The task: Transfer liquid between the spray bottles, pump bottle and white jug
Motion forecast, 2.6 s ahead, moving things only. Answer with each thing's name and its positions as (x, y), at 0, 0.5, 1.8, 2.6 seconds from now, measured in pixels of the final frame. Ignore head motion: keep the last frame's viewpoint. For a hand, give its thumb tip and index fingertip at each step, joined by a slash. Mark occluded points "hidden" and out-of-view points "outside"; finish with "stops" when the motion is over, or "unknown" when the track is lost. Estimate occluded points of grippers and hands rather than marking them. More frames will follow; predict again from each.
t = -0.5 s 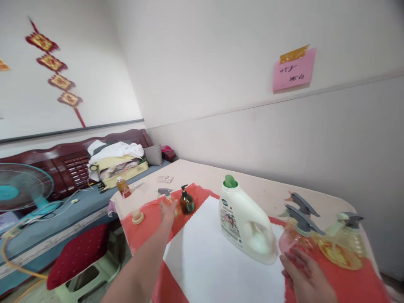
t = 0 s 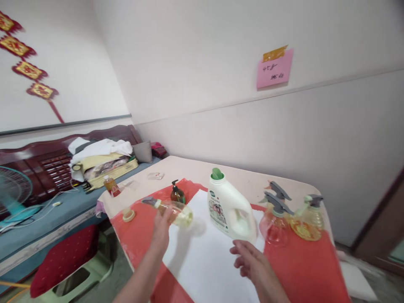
yellow ribbed spray bottle: (177, 214) (231, 260) (209, 260) (210, 265)
gray spray head with tube: (151, 202) (197, 222) (176, 220) (146, 229)
left hand: (176, 209)/(178, 207) (210, 220)/(212, 224) (195, 220)/(195, 226) (147, 220)/(158, 224)
right hand: (237, 240)/(235, 243) (237, 243)/(224, 254) unknown

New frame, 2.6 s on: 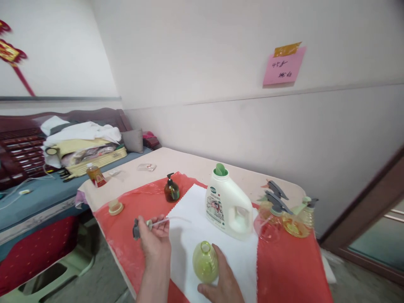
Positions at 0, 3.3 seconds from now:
yellow ribbed spray bottle: (206, 262) (191, 261)
white jug with green spout: (228, 205) (295, 278)
left hand: (140, 216)/(153, 220) (149, 210)/(157, 216)
right hand: (208, 285)/(214, 246) (299, 281)/(258, 238)

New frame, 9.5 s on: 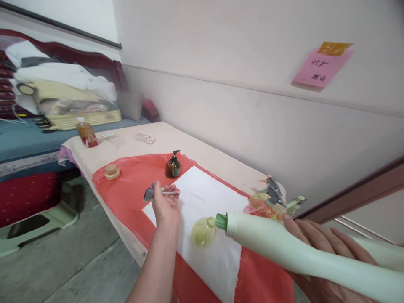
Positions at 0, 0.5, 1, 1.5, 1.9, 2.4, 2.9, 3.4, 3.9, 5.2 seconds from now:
yellow ribbed spray bottle: (203, 232) (203, 232) (203, 232) (203, 232) (203, 232) (220, 229) (222, 245) (209, 226) (208, 226) (286, 235)
gray spray head with tube: (151, 193) (151, 193) (152, 192) (155, 184) (182, 185) (203, 191) (216, 197) (195, 194) (196, 195) (321, 227)
left hand: (157, 182)/(165, 188) (157, 182)/(165, 188) (158, 182)/(166, 189) (163, 177)/(169, 184) (197, 185)/(195, 192) (219, 194)/(223, 197) (224, 202)/(231, 209) (208, 194)/(207, 201) (209, 196)/(208, 202) (246, 239)/(237, 214)

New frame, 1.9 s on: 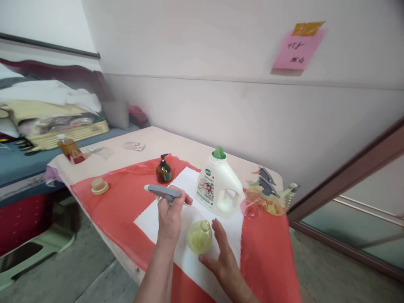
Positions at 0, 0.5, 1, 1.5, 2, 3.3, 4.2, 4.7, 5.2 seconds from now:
yellow ribbed spray bottle: (200, 237) (215, 232) (218, 249) (202, 231) (202, 231) (283, 228) (280, 220) stops
gray spray head with tube: (164, 193) (185, 196) (199, 200) (179, 200) (181, 201) (308, 215) (301, 207) stops
left hand: (181, 191)/(179, 198) (205, 197)/(210, 199) (212, 204)/(221, 210) (195, 198)/(195, 205) (196, 200)/(197, 206) (240, 240)/(229, 214) (238, 234)/(235, 223) (189, 185)/(189, 186) (172, 157)/(169, 155)
right hand: (203, 254)/(216, 222) (218, 246)/(226, 220) (230, 250)/(225, 227) (232, 253)/(225, 226) (236, 232)/(217, 229) (280, 230)/(292, 217) (280, 237)/(300, 223) (238, 236)/(233, 223) (233, 237)/(224, 228)

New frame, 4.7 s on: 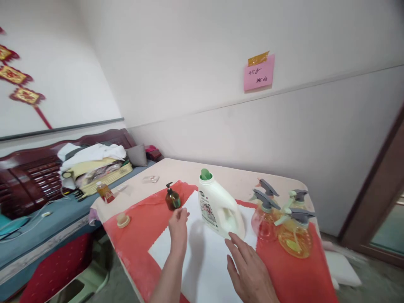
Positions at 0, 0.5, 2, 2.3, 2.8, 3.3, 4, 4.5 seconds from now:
dark green pump bottle: (173, 200) (176, 200) (208, 259) (206, 260) (207, 255) (208, 269) (208, 260) (209, 275)
black pump head with tube: (169, 186) (171, 186) (180, 219) (180, 220) (178, 220) (183, 220) (184, 222) (189, 224)
left hand: (187, 208)/(189, 209) (174, 184)/(172, 183) (191, 222)/(192, 229) (190, 222)/(193, 229) (189, 219)/(195, 226) (193, 224)/(196, 234) (196, 223)/(198, 231) (198, 225)/(201, 236)
right hand: (233, 256)/(226, 241) (232, 258)/(222, 249) (230, 245)/(216, 243) (219, 254)/(209, 247) (213, 281)/(216, 245) (222, 255)/(206, 249) (210, 287)/(215, 240) (212, 282)/(207, 246)

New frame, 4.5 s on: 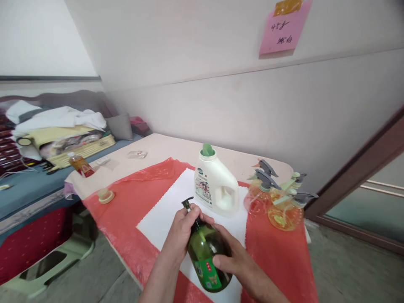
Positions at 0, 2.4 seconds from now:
white jug with green spout: (215, 182) (306, 269)
dark green pump bottle: (209, 256) (189, 245)
black pump head with tube: (187, 204) (139, 207)
left hand: (197, 205)/(199, 216) (147, 197)/(150, 202)
right hand: (213, 264)/(204, 225) (289, 274)/(264, 242)

